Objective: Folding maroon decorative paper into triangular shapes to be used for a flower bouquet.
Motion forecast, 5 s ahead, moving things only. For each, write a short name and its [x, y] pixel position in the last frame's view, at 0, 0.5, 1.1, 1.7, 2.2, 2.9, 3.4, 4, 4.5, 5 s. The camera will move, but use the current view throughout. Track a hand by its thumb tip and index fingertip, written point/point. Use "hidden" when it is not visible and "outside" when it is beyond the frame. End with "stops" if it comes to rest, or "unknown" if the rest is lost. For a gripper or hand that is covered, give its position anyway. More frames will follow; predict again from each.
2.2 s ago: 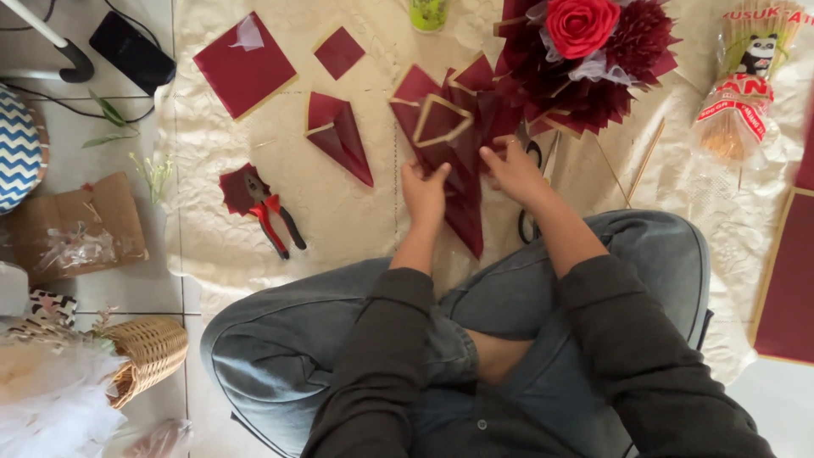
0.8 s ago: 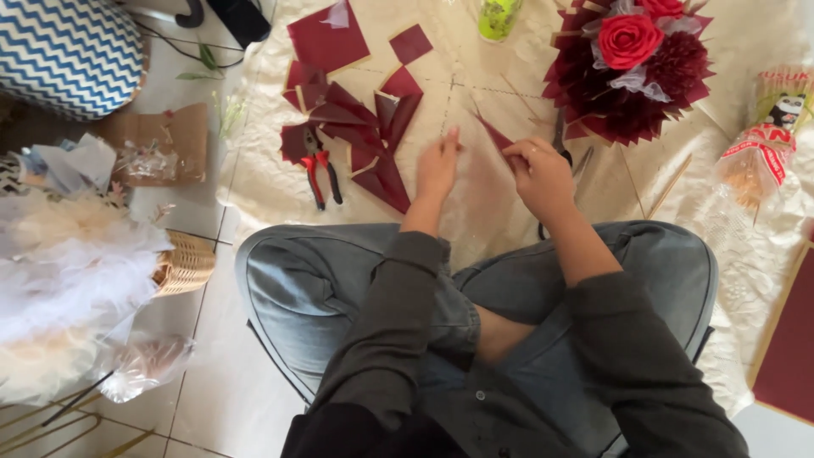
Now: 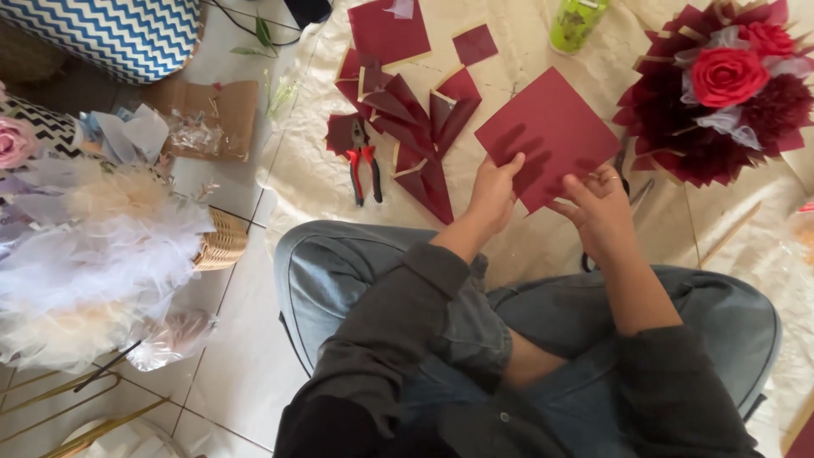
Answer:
maroon square paper sheet: [547, 137] [567, 116] [570, 148] [572, 159] [581, 178] [579, 156] [588, 161] [602, 152] [571, 168] [581, 168]
left hand: [524, 150]/[516, 137] [497, 126]/[525, 117] [524, 122]/[471, 89] [540, 136]/[535, 124] [557, 171]/[548, 151] [552, 157]/[525, 146] [563, 160]/[541, 141] [530, 151]/[541, 145] [532, 133]/[538, 121] [547, 144]/[551, 135]
right hand: [568, 177]/[584, 164] [579, 166]/[608, 154] [601, 179]/[611, 149] [597, 166]/[608, 153] [602, 168]/[609, 151] [582, 173]/[596, 154] [587, 168]/[604, 152] [607, 153]/[633, 132] [589, 178]/[606, 153] [594, 169]/[615, 148]

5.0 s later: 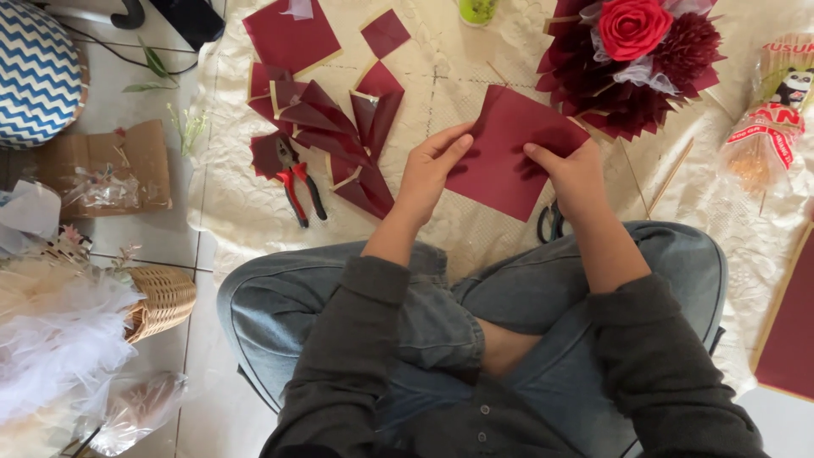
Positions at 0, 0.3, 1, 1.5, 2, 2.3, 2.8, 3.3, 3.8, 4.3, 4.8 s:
maroon square paper sheet: [511, 150] [509, 157] [534, 125] [525, 129] [519, 143] [523, 144] [480, 118] [485, 121] [491, 114] [492, 122] [500, 133]
left hand: [470, 135]/[474, 123] [481, 156]/[464, 124] [461, 132]/[469, 136] [476, 135]/[479, 133] [503, 173]/[484, 146] [510, 186]/[491, 153] [478, 141]/[464, 127] [473, 143]/[450, 119] [477, 148]/[456, 127] [475, 145]/[457, 122] [493, 158]/[476, 128]
right hand: [525, 148]/[542, 121] [513, 152]/[525, 131] [557, 125]/[562, 111] [546, 129]/[551, 111] [538, 131]/[539, 119] [509, 157]/[526, 135] [502, 162]/[517, 129] [499, 164]/[513, 136] [483, 182]/[493, 150] [495, 165]/[513, 131] [529, 142]/[557, 141]

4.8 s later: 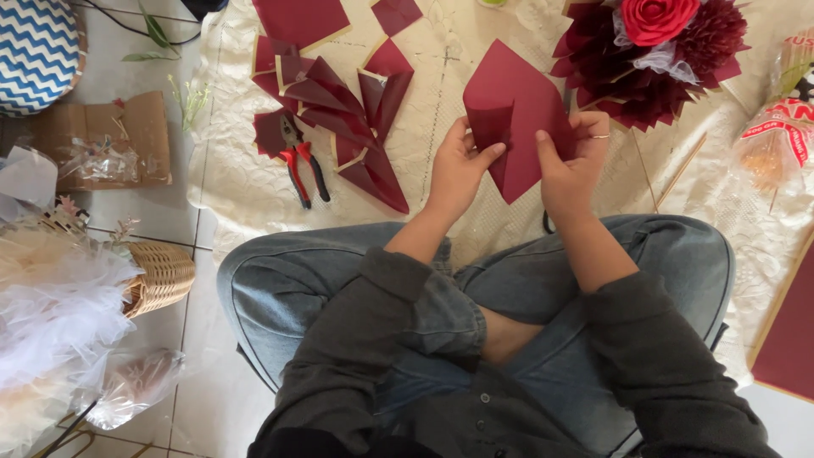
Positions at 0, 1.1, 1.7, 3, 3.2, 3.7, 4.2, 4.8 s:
maroon square paper sheet: [514, 117] [517, 117] [527, 125] [513, 136] [512, 134] [518, 139] [506, 133] [510, 136]
left hand: [505, 143]/[489, 111] [503, 146]/[491, 112] [514, 161]/[497, 112] [513, 149]/[502, 135] [517, 152]/[504, 132] [523, 160]/[511, 142] [512, 146]/[502, 134] [511, 149]/[506, 137]
right hand: [543, 128]/[573, 127] [538, 122]/[567, 92] [530, 121]/[544, 106] [515, 132]/[529, 127] [513, 132]/[528, 126] [513, 131]/[526, 123] [514, 138]/[518, 122] [517, 136]/[524, 128]

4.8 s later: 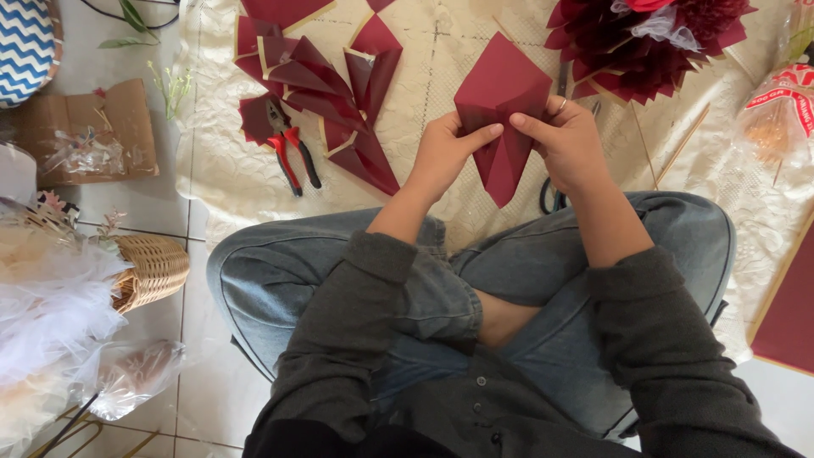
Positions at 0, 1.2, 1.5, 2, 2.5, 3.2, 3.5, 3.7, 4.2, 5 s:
maroon square paper sheet: [501, 114] [501, 112] [500, 112] [486, 102] [485, 98] [360, 9] [375, 7] [377, 10] [380, 12] [394, 17]
left hand: [502, 128]/[497, 115] [504, 125]/[496, 112] [504, 124]/[496, 114] [492, 112]/[484, 104] [491, 110]/[483, 100] [364, 22]/[363, 31] [380, 23]/[381, 32] [383, 25]/[384, 36] [383, 27]/[386, 29] [393, 39]/[398, 48]
right hand: [508, 114]/[515, 105] [507, 117]/[514, 105] [508, 118]/[514, 105] [488, 141]/[498, 117] [502, 128]/[504, 117] outside outside outside outside [428, 54]/outside

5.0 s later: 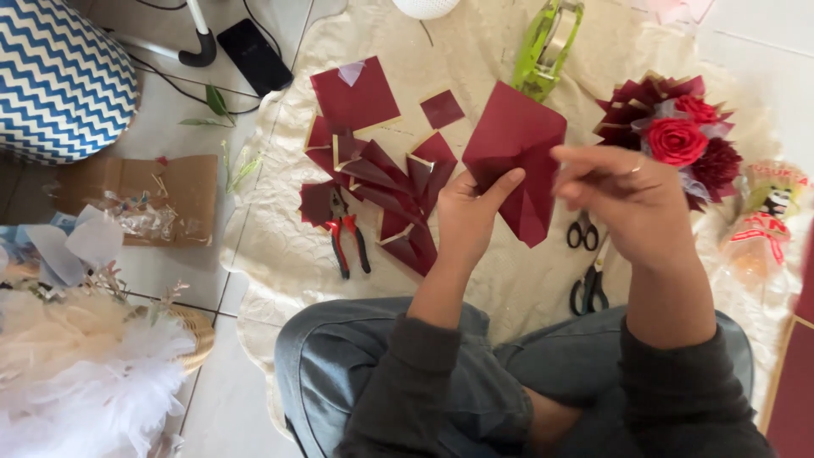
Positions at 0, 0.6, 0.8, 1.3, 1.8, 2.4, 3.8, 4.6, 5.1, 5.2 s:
maroon square paper sheet: [519, 155] [559, 185] [562, 189] [566, 193] [431, 148] [414, 127] [440, 127] [454, 137] [489, 156] [496, 159]
left hand: [520, 172]/[514, 176] [556, 211]/[544, 215] [559, 217]/[551, 210] [560, 221]/[553, 216] [439, 175]/[431, 169] [426, 154]/[414, 147] [446, 149]/[438, 168] [460, 158]/[426, 197] [497, 180]/[491, 185] [501, 185]/[495, 195]
right hand: [564, 191]/[560, 153] [613, 225]/[606, 223] [621, 229]/[622, 231] [607, 231]/[610, 216] [544, 209]/[545, 202] [545, 104]/[543, 109] [541, 73]/[541, 76] [550, 90]/[545, 79] [517, 169]/[502, 114] [523, 171]/[510, 120]

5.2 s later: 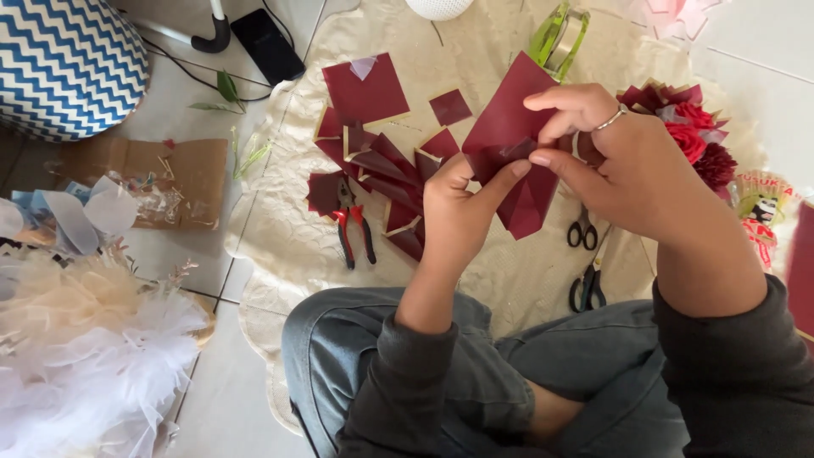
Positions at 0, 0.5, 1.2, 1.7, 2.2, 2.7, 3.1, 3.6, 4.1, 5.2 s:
maroon square paper sheet: [518, 142] [528, 151] [565, 164] [574, 174] [577, 180] [621, 242] [635, 256] [547, 225] [530, 268] [530, 268]
left hand: [521, 169]/[514, 178] [534, 178]/[532, 166] [556, 195]/[554, 188] [566, 200]/[558, 198] [581, 214]/[560, 182] [618, 231]/[596, 207] [647, 262]/[609, 204] [541, 229]/[548, 232] [467, 248]/[482, 230] [492, 266]/[497, 253]
right hand: [543, 155]/[533, 105] [545, 162]/[555, 109] [561, 172]/[612, 99] [564, 166]/[605, 100] [571, 192]/[629, 129] [617, 255]/[690, 187] [619, 266]/[676, 218] [547, 326]/[551, 307] [494, 355]/[496, 348] [473, 366]/[475, 354]

